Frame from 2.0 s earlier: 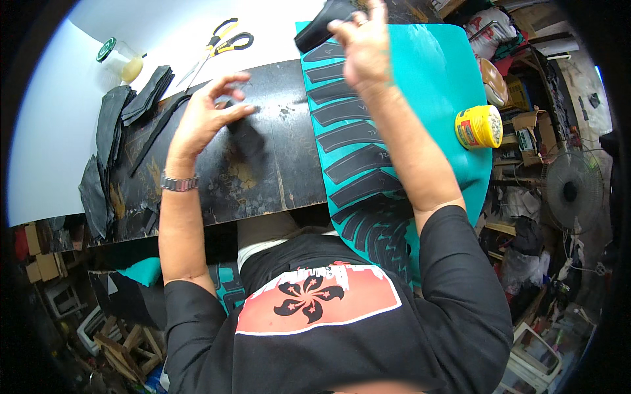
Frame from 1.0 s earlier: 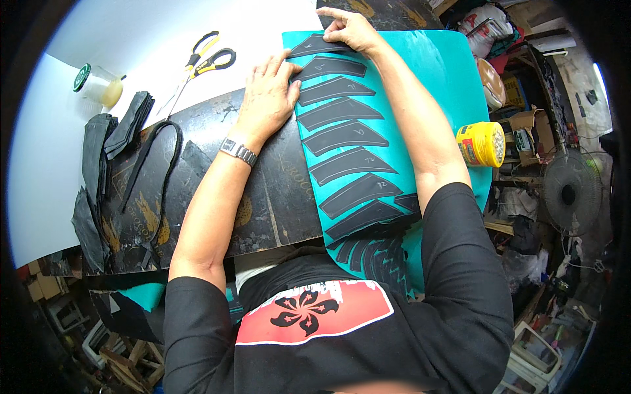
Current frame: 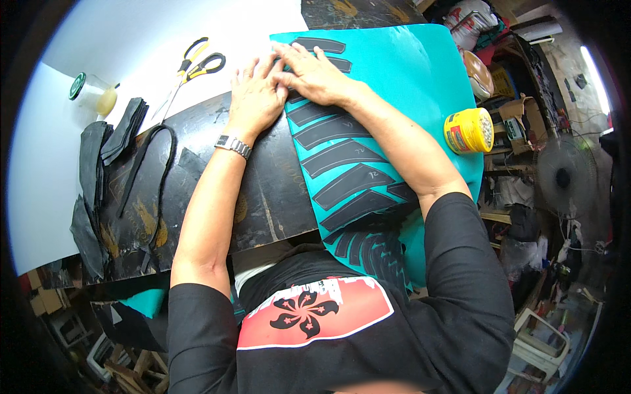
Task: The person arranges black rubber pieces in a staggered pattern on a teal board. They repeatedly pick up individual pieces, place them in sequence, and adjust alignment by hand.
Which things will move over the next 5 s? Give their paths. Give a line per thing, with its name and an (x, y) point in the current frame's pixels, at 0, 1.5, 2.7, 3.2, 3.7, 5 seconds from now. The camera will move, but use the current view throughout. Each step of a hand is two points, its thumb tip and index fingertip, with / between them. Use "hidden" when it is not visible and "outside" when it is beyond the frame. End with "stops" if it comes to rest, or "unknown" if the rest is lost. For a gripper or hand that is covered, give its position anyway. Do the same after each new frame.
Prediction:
black rubber piece: hidden hidden hidden hidden (118, 135) (370, 95)
yellow plastic tub: (468, 131) (459, 114) (436, 87) stops
teal sheet: (385, 128) (402, 142) (367, 135) stops
left hand: (282, 85)/(279, 58) (315, 127)/(311, 131) (124, 145)/(111, 137) (126, 153)/(115, 145) (131, 152)/(121, 143) (274, 171)/(269, 132)
right hand: (273, 79)/(276, 45) (451, 110)/(481, 87) (190, 109)/(156, 85) (127, 127)/(103, 120) (127, 139)/(106, 123) (375, 92)/(361, 55)

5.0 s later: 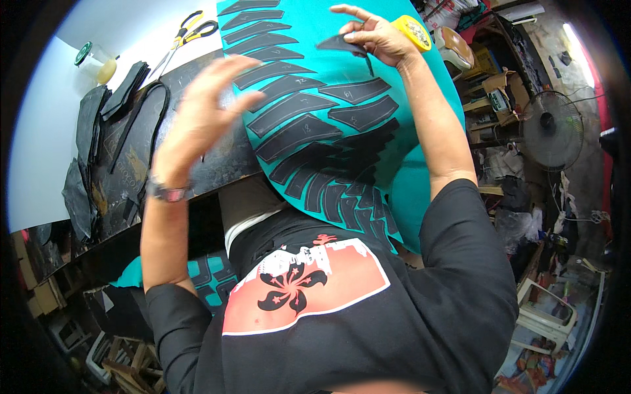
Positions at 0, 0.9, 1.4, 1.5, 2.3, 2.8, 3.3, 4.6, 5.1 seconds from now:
black rubber piece: (342, 44) (347, 70) (347, 77) (346, 78) stops
left hand: (256, 100)/(252, 67) (317, 74)/(314, 66) (297, 83)/(298, 74) (296, 90)/(296, 78) (316, 110)/(317, 87) (315, 110)/(318, 92) (318, 110)/(318, 92) (287, 115)/(288, 98) (123, 119)/(114, 111)
right hand: (345, 40)/(332, 13) (356, 62)/(365, 26) (355, 76)/(365, 39) (355, 76)/(364, 39) (356, 76)/(361, 42) (362, 75)/(364, 49) (367, 74)/(366, 42) (322, 72)/(343, 29) (130, 102)/(108, 81)

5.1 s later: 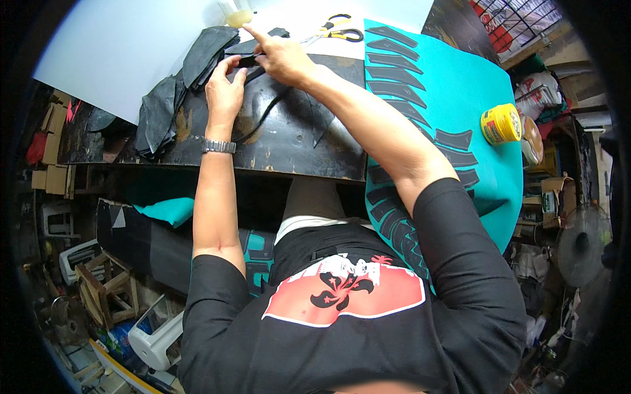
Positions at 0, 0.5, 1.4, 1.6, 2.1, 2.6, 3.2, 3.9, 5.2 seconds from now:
black rubber piece: hidden hidden hidden hidden (291, 21) (398, 66) (447, 113) (446, 123) (437, 122)
left hand: (243, 69)/(237, 57) (245, 63)/(236, 50) (245, 43)/(229, 36) (249, 37)/(223, 29) (255, 47)/(225, 36) (394, 79)/(394, 75) (436, 116)/(436, 99) (420, 129)/(427, 119) (424, 138)/(430, 125)
right hand: (258, 58)/(247, 26) (248, 52)/(237, 36) (257, 41)/(258, 30) (262, 37)/(264, 24) (306, 18)/(319, 4) (423, 64)/(421, 37) (448, 112)/(455, 85) (447, 120)/(458, 95) (430, 102)/(449, 76)

